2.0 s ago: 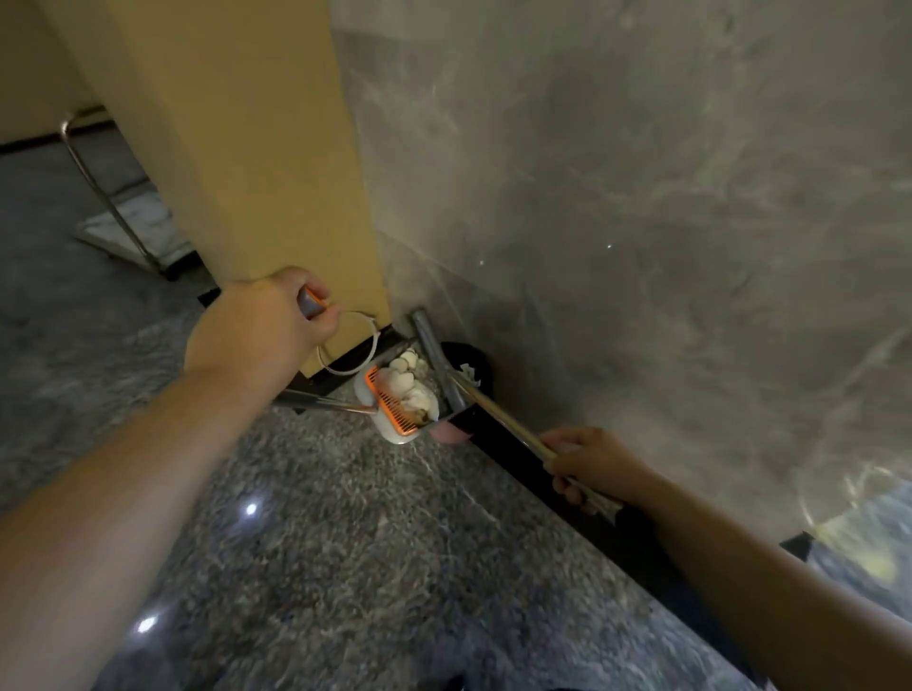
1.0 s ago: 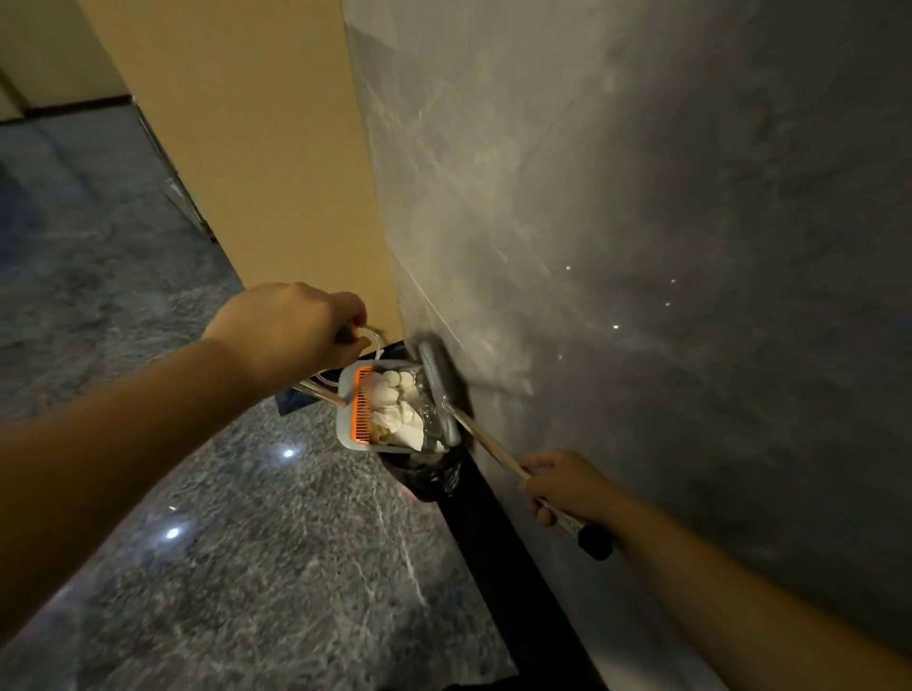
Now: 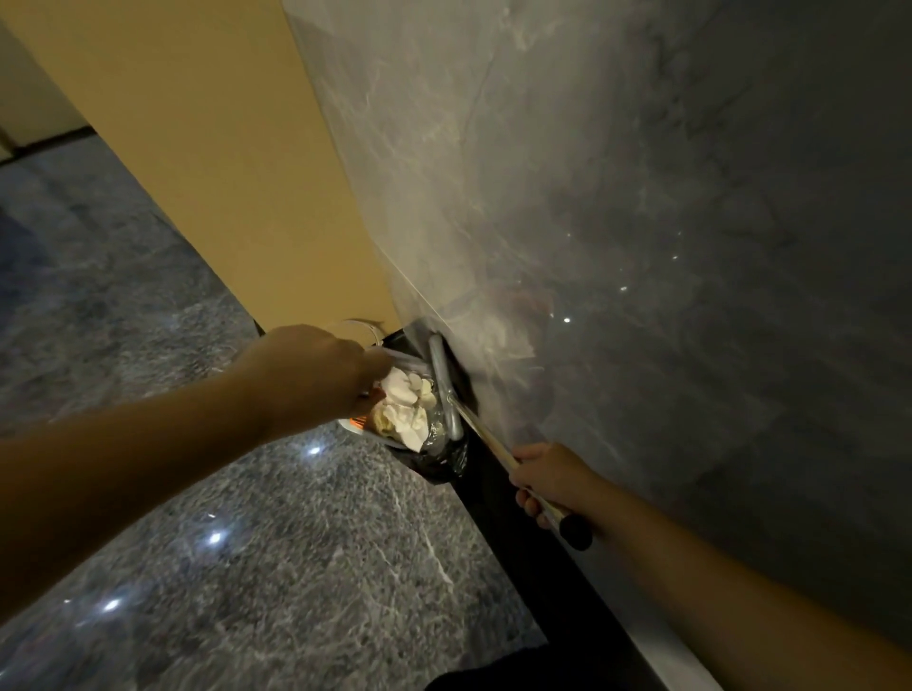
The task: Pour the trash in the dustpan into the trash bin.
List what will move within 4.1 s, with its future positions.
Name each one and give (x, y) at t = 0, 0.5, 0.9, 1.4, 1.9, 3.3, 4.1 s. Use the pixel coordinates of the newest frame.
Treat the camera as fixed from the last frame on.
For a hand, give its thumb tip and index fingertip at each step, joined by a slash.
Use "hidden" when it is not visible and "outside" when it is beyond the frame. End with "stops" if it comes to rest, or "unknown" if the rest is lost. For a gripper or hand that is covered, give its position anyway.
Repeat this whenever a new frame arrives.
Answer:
gray dustpan with orange comb: (390, 405) (386, 411) (368, 409) (372, 414) (375, 413) (344, 429) (252, 438)
gray broom with metal handle: (487, 439) (488, 447) (485, 446) (484, 447) (483, 448) (469, 461) (436, 468)
bunch of crumpled paper trash: (405, 407) (405, 410) (399, 412) (411, 418) (410, 421) (416, 430) (420, 432)
left hand: (386, 381)/(386, 354) (377, 394)/(376, 365) (347, 390)/(342, 364) (349, 401)/(343, 375) (359, 414)/(354, 383) (326, 382)/(318, 352) (199, 345)/(184, 317)
right hand: (513, 477)/(500, 471) (514, 485)/(500, 479) (512, 487)/(501, 484) (515, 485)/(501, 480) (516, 484)/(508, 479) (501, 496)/(488, 490) (469, 506)/(465, 506)

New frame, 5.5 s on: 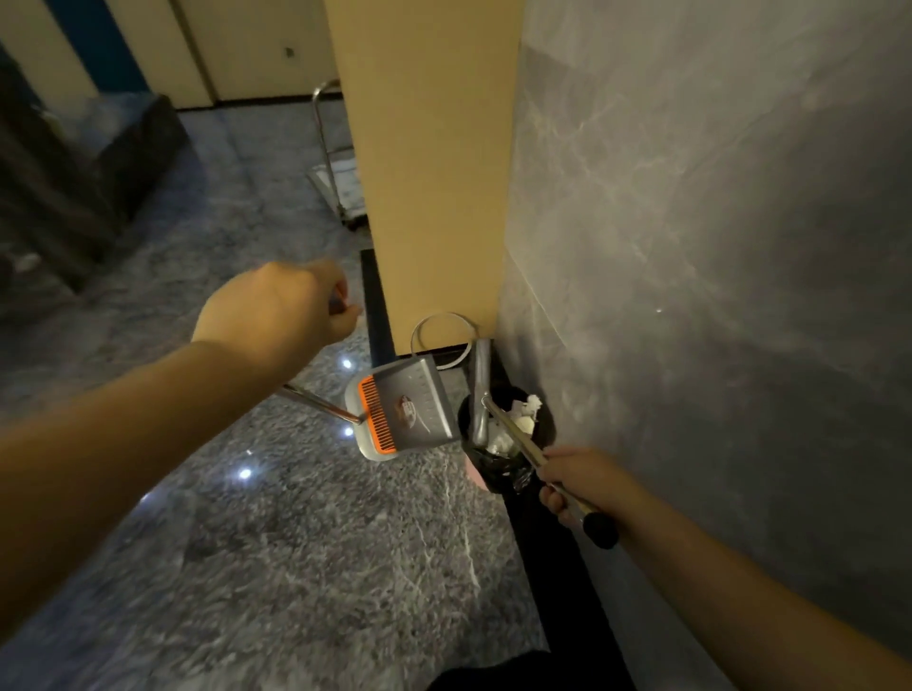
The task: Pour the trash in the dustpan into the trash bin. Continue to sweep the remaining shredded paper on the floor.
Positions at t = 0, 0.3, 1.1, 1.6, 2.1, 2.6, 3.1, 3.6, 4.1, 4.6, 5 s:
gray dustpan with orange comb: (398, 410) (374, 482) outside hidden hidden hidden hidden hidden hidden hidden hidden
gray broom with metal handle: (517, 436) (488, 456) outside hidden hidden hidden hidden hidden hidden hidden hidden
left hand: (357, 299)/(335, 289) (299, 390)/(268, 384) outside unknown
right hand: (540, 478)/(532, 468) (523, 490)/(512, 480) outside outside unknown

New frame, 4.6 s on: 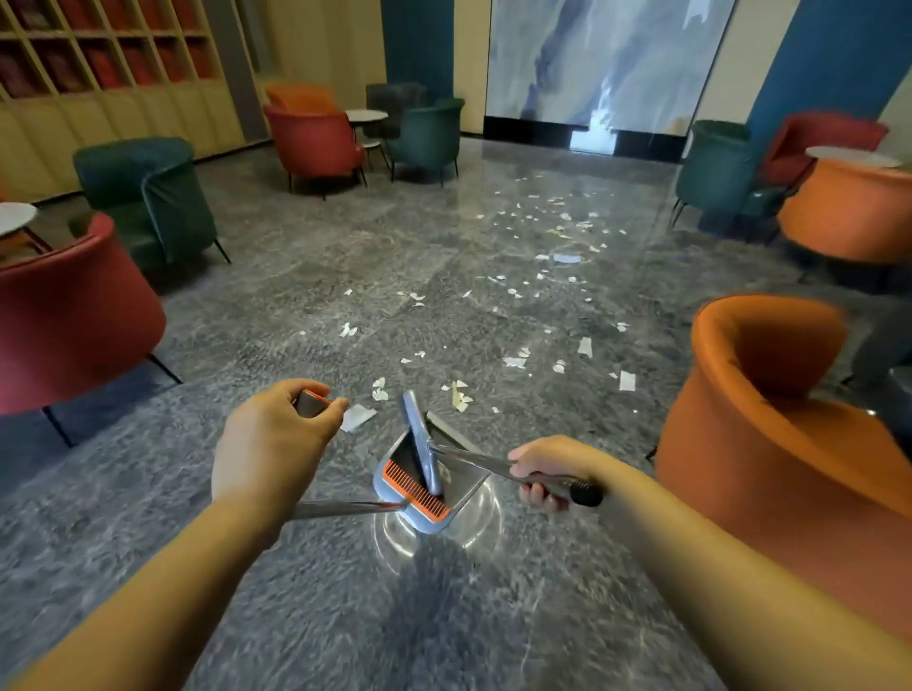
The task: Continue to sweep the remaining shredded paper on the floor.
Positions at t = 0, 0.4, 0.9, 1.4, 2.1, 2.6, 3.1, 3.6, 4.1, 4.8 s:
gray dustpan with orange comb: (422, 483) (414, 339) (351, 281) (297, 261) (280, 274) (265, 280) (291, 274) (352, 262) (361, 244) (284, 227)
gray broom with metal handle: (477, 460) (452, 350) (390, 304) (339, 291) (338, 289) (326, 307) (353, 306) (411, 281) (410, 263) (325, 241)
large white paper piece: (356, 417) (356, 417) (356, 417) (356, 417) (356, 417) (356, 417) (367, 405) (426, 364) hidden hidden
left hand: (342, 394)/(328, 395) (350, 291)/(341, 291) (299, 248)/(291, 248) (257, 236)/(251, 236) (250, 256)/(243, 258) (233, 264)/(227, 265) (267, 263)/(262, 264) (326, 253)/(320, 254) (331, 236)/(325, 237) (256, 218)/(251, 219)
right hand: (516, 472)/(506, 466) (479, 356)/(470, 351) (409, 312)/(406, 307) (358, 300)/(353, 295) (357, 290)/(355, 297) (342, 305)/(345, 314) (372, 303)/(374, 309) (429, 283)/(426, 285) (423, 268)/(422, 270) (335, 246)/(334, 248)

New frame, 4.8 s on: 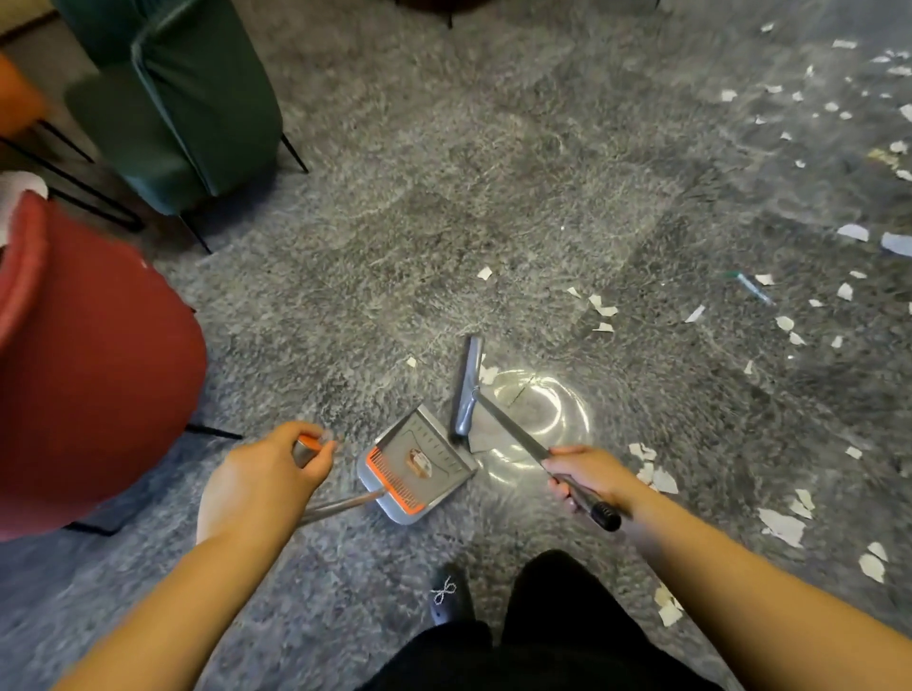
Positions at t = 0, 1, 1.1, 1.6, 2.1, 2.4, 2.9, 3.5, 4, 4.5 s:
gray dustpan with orange comb: (413, 467) (345, 334) (347, 333) (437, 340) (617, 382) (694, 413) (771, 450) (773, 460) (763, 434) (779, 434)
gray broom with metal handle: (513, 429) (438, 326) (449, 335) (545, 405) (698, 479) (765, 491) (812, 492) (902, 492) outside outside
large white paper piece: hidden (430, 373) (441, 378) (528, 429) (641, 490) (695, 498) (704, 465) stops
left hand: (332, 443)/(316, 438) (290, 314)/(281, 311) (302, 310)/(293, 306) (411, 307)/(405, 299) (585, 340)/(577, 327) (665, 356)/(656, 345) (761, 361)/(747, 353) (810, 383)/(780, 374) (796, 354)/(776, 344) (783, 356)/(771, 346)
right hand: (542, 470)/(537, 469) (465, 341)/(461, 343) (476, 353)/(470, 354) (565, 446)/(557, 440) (714, 531)/(707, 526) (773, 551)/(762, 535) (821, 532)/(818, 525) outside outside outside

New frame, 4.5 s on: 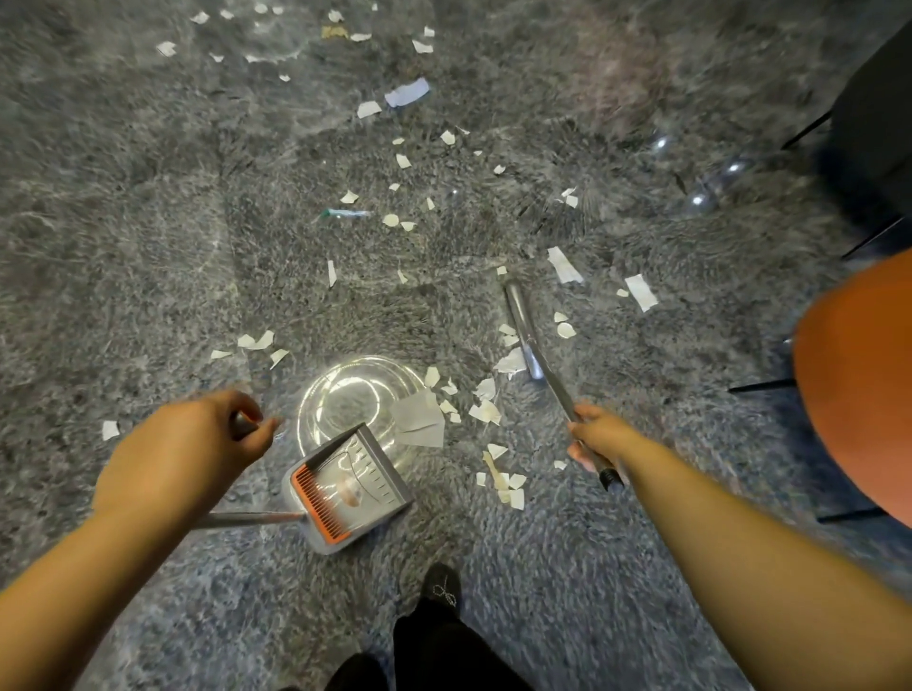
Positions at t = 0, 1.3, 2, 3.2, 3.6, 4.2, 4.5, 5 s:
gray dustpan with orange comb: (346, 490) (244, 554) (303, 561) (472, 543) (423, 552) (510, 409) (557, 355) (515, 406)
gray broom with metal handle: (551, 380) (349, 560) (464, 568) (529, 586) (491, 581) (609, 456) (661, 399) (611, 449)
large white paper piece: (419, 419) (324, 507) hidden hidden hidden hidden hidden hidden
small wooden stick: (496, 476) (496, 476) hidden (477, 489) (439, 473) (475, 389) (474, 384) (446, 436)
left hand: (279, 421)/(258, 426) (219, 426)/(199, 435) (286, 482)/(272, 470) (478, 457)/(459, 441) (424, 460)/(401, 442) (469, 325)/(445, 315) (507, 296)/(499, 288) (498, 352)/(485, 340)
right hand: (572, 427)/(573, 412) (396, 631)/(390, 607) (487, 674)/(482, 642) (544, 659)/(544, 635) (509, 676)/(512, 652) (626, 524)/(621, 509) (687, 463)/(675, 457) (637, 506)/(621, 503)

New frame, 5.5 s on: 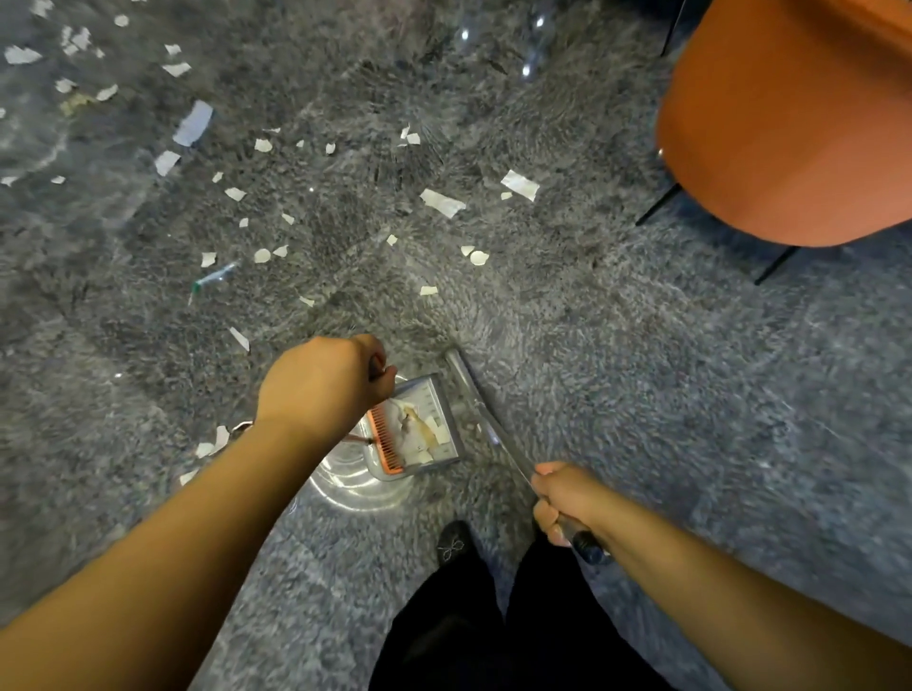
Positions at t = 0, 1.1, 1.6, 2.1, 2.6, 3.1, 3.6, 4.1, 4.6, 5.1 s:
gray dustpan with orange comb: (410, 427) (402, 267) (408, 164) (385, 152) (401, 98) (447, 30) outside (384, 43) (345, 102) (338, 107)
gray broom with metal handle: (507, 443) (537, 237) (534, 160) (462, 187) (504, 118) (576, 25) (532, 36) (443, 66) (395, 115) (392, 94)
small wooden stick: (422, 427) (411, 260) (418, 162) (398, 149) (413, 96) (455, 28) outside (391, 39) (352, 97) hidden
torn white paper strip: (442, 202) (442, 202) (442, 202) (442, 202) (442, 202) (442, 202) (442, 202) (405, 231) (376, 301) (372, 296)
rectangular white paper strip: (520, 185) (520, 185) (520, 185) (520, 185) (520, 185) (520, 185) (501, 187) (424, 223) (390, 284) (379, 279)
left hand: (390, 365)/(375, 361) (324, 204)/(310, 212) (338, 93)/(324, 100) (320, 91)/(306, 100) (335, 54)/(326, 60) outside outside (284, 12)/(274, 13) (260, 61)/(253, 71) (238, 74)/(230, 86)
right hand: (537, 479)/(532, 474) (573, 255)/(566, 259) (568, 173)/(561, 176) (507, 184)/(499, 190) (538, 116)/(531, 129) (604, 34)/(594, 51) (559, 44)/(547, 55) (472, 68)/(462, 69) (432, 102)/(423, 113) (432, 78)/(423, 86)

